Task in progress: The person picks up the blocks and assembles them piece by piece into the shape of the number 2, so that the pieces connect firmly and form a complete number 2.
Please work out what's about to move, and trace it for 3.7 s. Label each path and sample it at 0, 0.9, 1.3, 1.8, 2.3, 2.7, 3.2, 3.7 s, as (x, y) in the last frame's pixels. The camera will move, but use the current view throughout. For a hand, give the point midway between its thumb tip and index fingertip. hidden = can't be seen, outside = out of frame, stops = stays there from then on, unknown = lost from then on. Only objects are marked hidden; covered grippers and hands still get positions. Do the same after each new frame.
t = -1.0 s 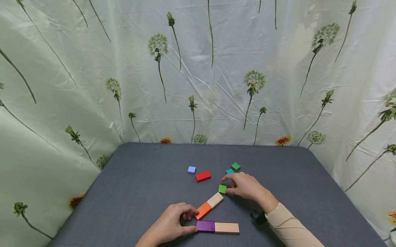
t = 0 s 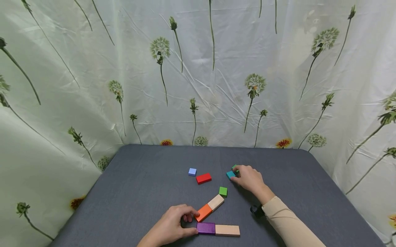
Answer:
teal square block: (231, 175) (228, 176) (226, 177) (223, 180) (221, 181) stops
right hand: (231, 176) (227, 177) (225, 179) (222, 181) (220, 181) stops

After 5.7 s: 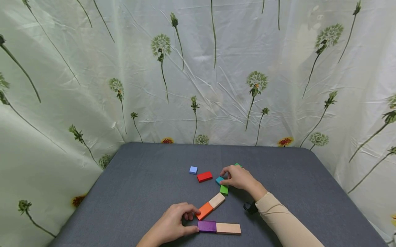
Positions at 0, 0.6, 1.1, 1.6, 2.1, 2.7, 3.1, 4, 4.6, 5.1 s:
dark green square block: (238, 165) (237, 166) (237, 167) (237, 167) (236, 168) (230, 168) (225, 168) (215, 171) (208, 173) (205, 175)
right hand: (219, 182) (224, 178) (234, 172) (238, 170) (237, 170) (230, 170) (225, 171) (215, 173) (208, 177) (205, 178)

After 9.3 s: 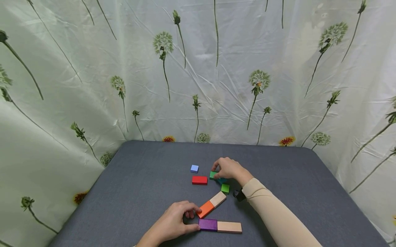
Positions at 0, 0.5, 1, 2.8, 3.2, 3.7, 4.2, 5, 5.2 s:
right hand: (211, 177) (208, 178) (204, 180) (205, 177) (206, 177) (205, 177) (197, 172) (191, 169) (191, 169)

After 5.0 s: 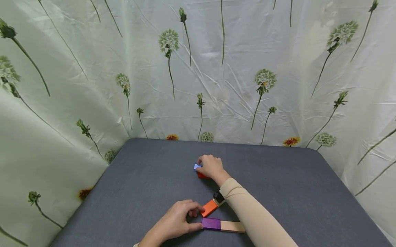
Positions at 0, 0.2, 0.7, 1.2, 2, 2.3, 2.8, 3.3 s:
light blue square block: (197, 167) (197, 167) (195, 166) (192, 171) (192, 176) stops
right hand: (195, 168) (195, 168) (193, 168) (190, 171) (190, 176) (191, 176) (191, 177) (195, 166)

